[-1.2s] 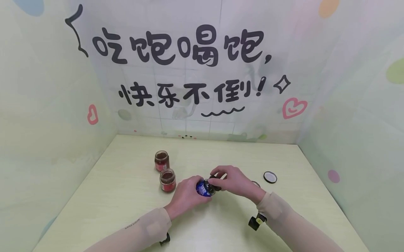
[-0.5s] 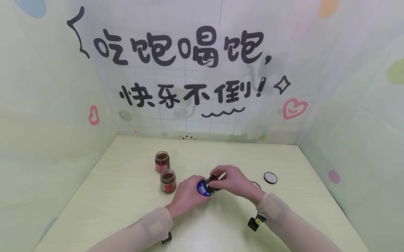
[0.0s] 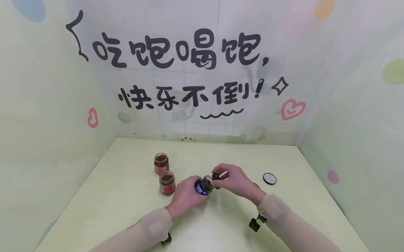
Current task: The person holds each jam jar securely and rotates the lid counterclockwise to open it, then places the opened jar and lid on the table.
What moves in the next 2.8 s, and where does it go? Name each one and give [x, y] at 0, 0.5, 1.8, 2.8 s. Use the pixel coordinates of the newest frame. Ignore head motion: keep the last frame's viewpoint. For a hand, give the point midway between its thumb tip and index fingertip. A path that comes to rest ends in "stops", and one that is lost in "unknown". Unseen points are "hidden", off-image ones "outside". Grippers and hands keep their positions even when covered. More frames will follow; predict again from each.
dark jam jar with blue label: [203, 185] [202, 183] [194, 177] [187, 173]
black jar lid with white lining: [216, 181] [220, 181] [226, 185] [236, 187]
left hand: [201, 189] [198, 186] [191, 178] [185, 173]
right hand: [206, 178] [211, 179] [221, 184] [228, 185]

